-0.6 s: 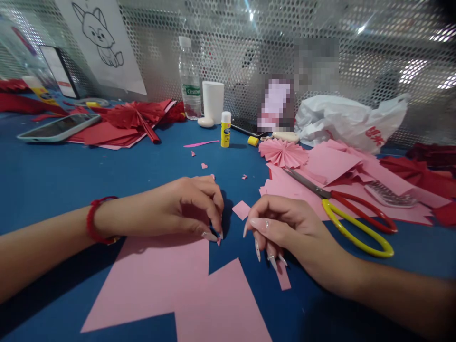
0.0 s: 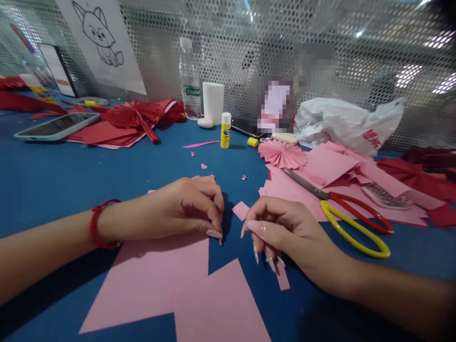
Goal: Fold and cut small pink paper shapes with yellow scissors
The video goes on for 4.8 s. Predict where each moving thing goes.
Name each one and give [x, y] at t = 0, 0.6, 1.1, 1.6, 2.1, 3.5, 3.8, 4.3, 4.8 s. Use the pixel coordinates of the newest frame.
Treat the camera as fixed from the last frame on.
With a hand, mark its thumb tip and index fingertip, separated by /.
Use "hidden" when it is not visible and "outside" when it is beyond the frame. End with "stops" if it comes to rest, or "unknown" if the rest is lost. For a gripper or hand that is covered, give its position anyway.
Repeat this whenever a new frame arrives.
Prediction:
tiny pink paper heart: [220, 241] [219, 241] [218, 240] [218, 240] hidden hidden hidden hidden [203, 164]
left hand: [219, 229]/[218, 240] [222, 234]/[222, 244] [218, 236]/[216, 239] [219, 229]/[218, 241] [217, 229]/[219, 244] [239, 237]/[230, 243] unknown
right hand: [245, 225]/[248, 234] [243, 223]/[248, 233] [241, 228]/[248, 232] [243, 223]/[247, 233] [243, 223]/[250, 232] [239, 248]/[235, 255] [237, 243]/[233, 251] [230, 259]/[243, 260] [236, 224]/[239, 226]

